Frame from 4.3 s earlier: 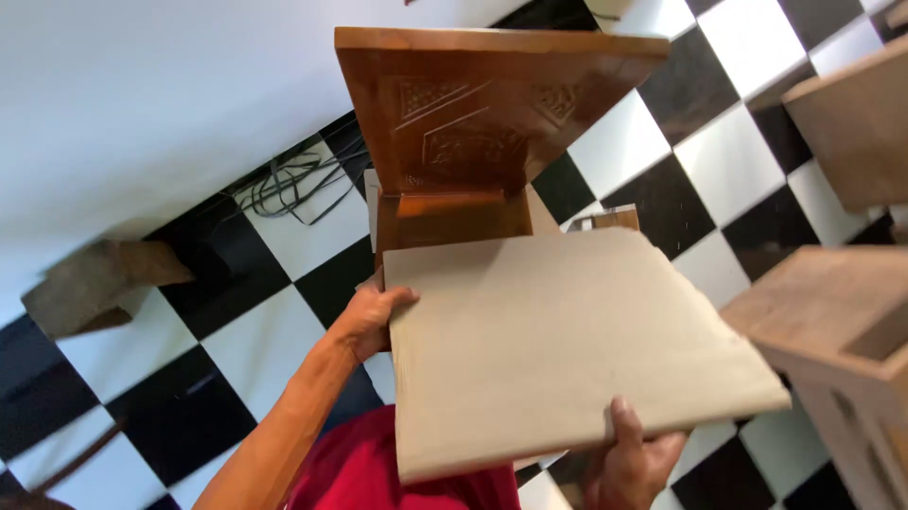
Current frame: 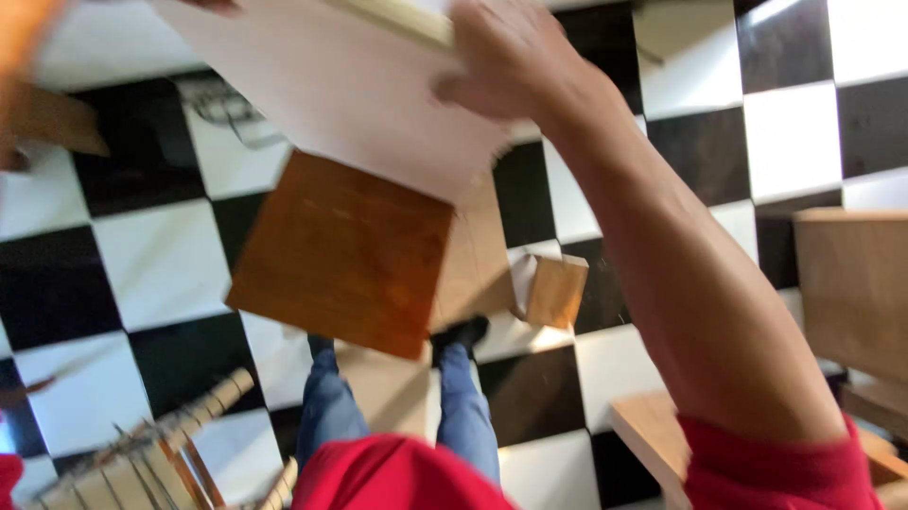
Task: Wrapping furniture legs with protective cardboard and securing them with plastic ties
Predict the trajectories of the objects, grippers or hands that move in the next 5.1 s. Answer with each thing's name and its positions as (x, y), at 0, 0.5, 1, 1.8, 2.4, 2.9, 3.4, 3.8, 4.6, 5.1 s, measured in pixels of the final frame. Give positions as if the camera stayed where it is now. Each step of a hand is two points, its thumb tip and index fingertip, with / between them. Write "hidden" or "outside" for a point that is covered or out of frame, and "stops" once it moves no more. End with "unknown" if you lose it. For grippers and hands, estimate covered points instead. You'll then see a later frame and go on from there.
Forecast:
large folded cardboard sheet: (362, 78) (380, 79) outside outside outside (321, 7) (327, 50) (316, 59) (315, 20) outside
right hand: (435, 94)/(457, 51) (439, 86)/(443, 41) (448, 99)/(419, 25) (478, 63)/outside (574, 89)/(507, 4) (547, 23)/outside (492, 77)/outside (485, 82)/outside (502, 94)/outside (500, 120)/(459, 71)

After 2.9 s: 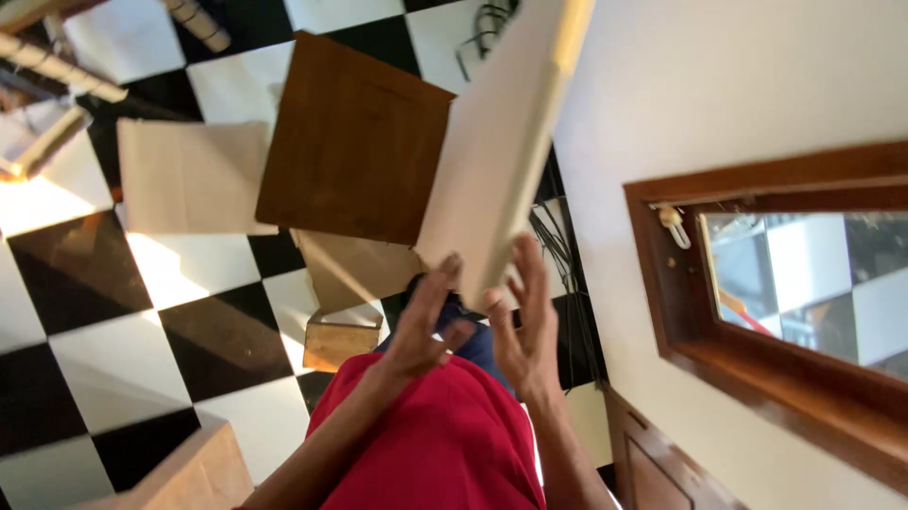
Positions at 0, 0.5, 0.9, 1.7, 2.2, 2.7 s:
large folded cardboard sheet: (497, 142) (471, 146) (467, 138) (491, 137) (517, 127) (551, 144)
left hand: (472, 316)/(457, 256) (440, 273)/(452, 230) (446, 272)/(461, 223) (475, 229)/(472, 192) (546, 226)/(506, 160) (548, 228)/(516, 163)
right hand: (489, 290)/(527, 235) (460, 259)/(522, 215) (460, 255)/(520, 212) (462, 270)/(515, 235) (450, 272)/(482, 239) (509, 361)/(508, 358)

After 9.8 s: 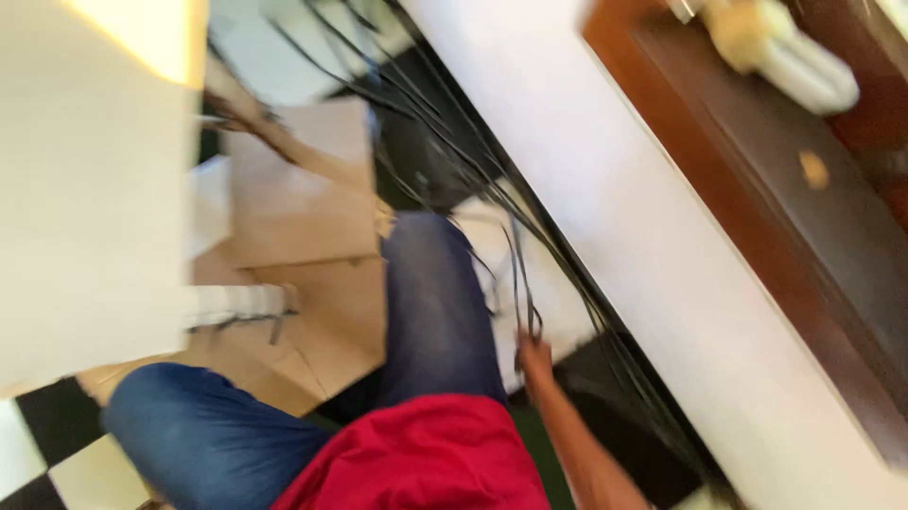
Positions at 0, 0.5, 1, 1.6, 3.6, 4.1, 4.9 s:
large folded cardboard sheet: hidden (13, 78) outside outside outside outside hidden
bunch of black plastic ties: (525, 305) (493, 225) (429, 232) (418, 215) hidden hidden outside
right hand: (523, 326)/(518, 340) (495, 247)/(491, 259) (418, 251)/(413, 254) (410, 224)/(408, 230) unknown

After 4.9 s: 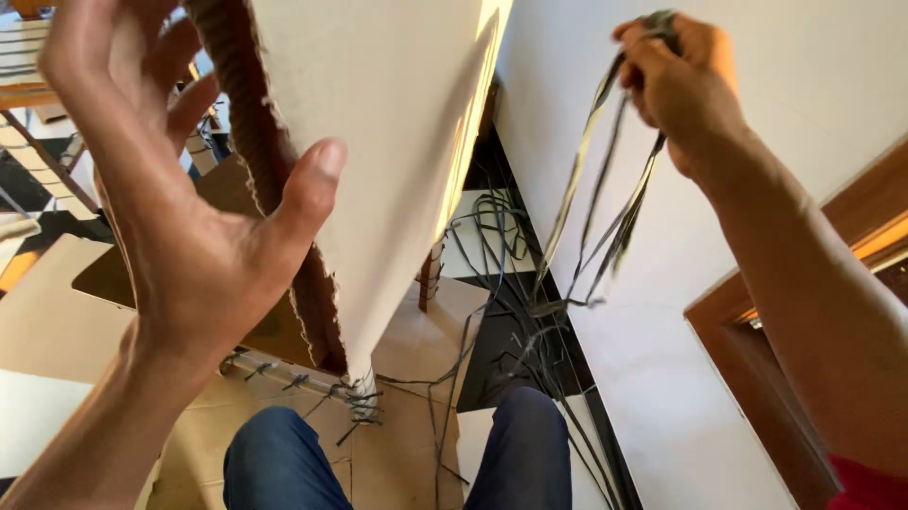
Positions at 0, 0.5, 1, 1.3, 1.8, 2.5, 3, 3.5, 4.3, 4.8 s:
large folded cardboard sheet: (376, 142) (367, 23) (400, 27) outside outside outside stops
bunch of black plastic ties: (624, 142) (501, 144) (575, 24) (545, 53) outside (87, 31) (220, 122) (253, 185) (254, 207) (273, 195)
single black plastic tie: hidden hidden hidden hidden hidden hidden hidden hidden (262, 267) (260, 245)
left hand: (330, 142)/outside (315, 158)/(231, 120) (320, 269)/(225, 198) (207, 14)/(272, 23) (193, 99)/outside outside (223, 63)/(249, 85) (256, 205)/(281, 241) (243, 306)/(254, 323) (241, 265)/(259, 290)
right hand: (634, 35)/(617, 38) (516, 56)/(511, 39) outside outside outside outside (119, 106)/(117, 146) (181, 245)/(153, 270) (181, 249)/(166, 284) (157, 260)/(124, 284)

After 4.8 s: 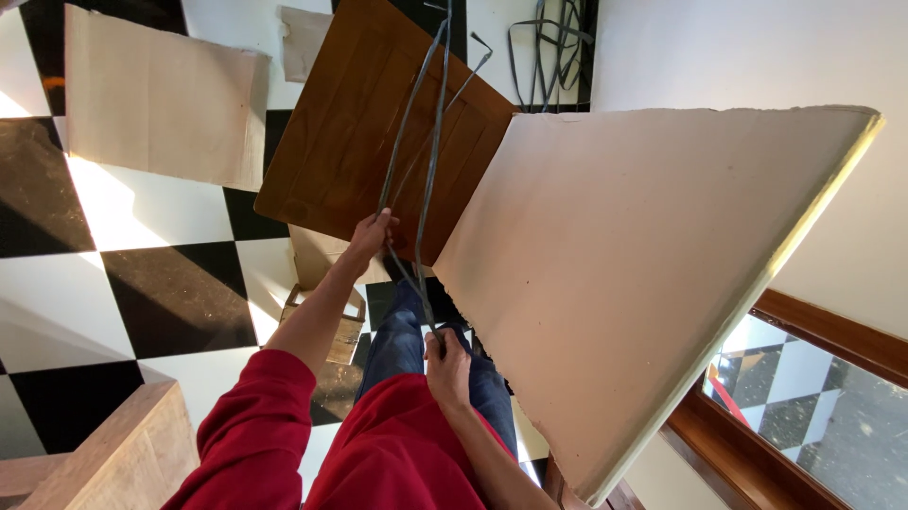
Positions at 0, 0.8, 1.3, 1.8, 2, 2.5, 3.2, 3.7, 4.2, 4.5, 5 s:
large folded cardboard sheet: (638, 269) (638, 269) (638, 269) (638, 269) (628, 282) (624, 283) (610, 280) stops
bunch of black plastic ties: (423, 198) (412, 191) (453, 156) stops
single black plastic tie: (389, 184) (303, 343) (366, 346) (841, 392) outside (785, 248) outside (785, 200) (708, 241) (682, 320) (539, 464)
left hand: (386, 212)/(397, 224) (253, 409)/(266, 402) (379, 382)/(385, 367) (469, 401)/(464, 331) (581, 382)/(574, 304) (686, 348)/(646, 277) outside (701, 123)/(678, 136) (623, 250)/(619, 263) (584, 372)/(582, 384) (540, 434)/(534, 443)
right hand: (431, 335)/(425, 349) (411, 310)/(423, 301) (376, 366)/(356, 370) outside outside (782, 290)/(753, 287) outside (822, 257)/(804, 261) (689, 333)/(663, 327) (625, 415)/(608, 404) (543, 479)/(531, 478)

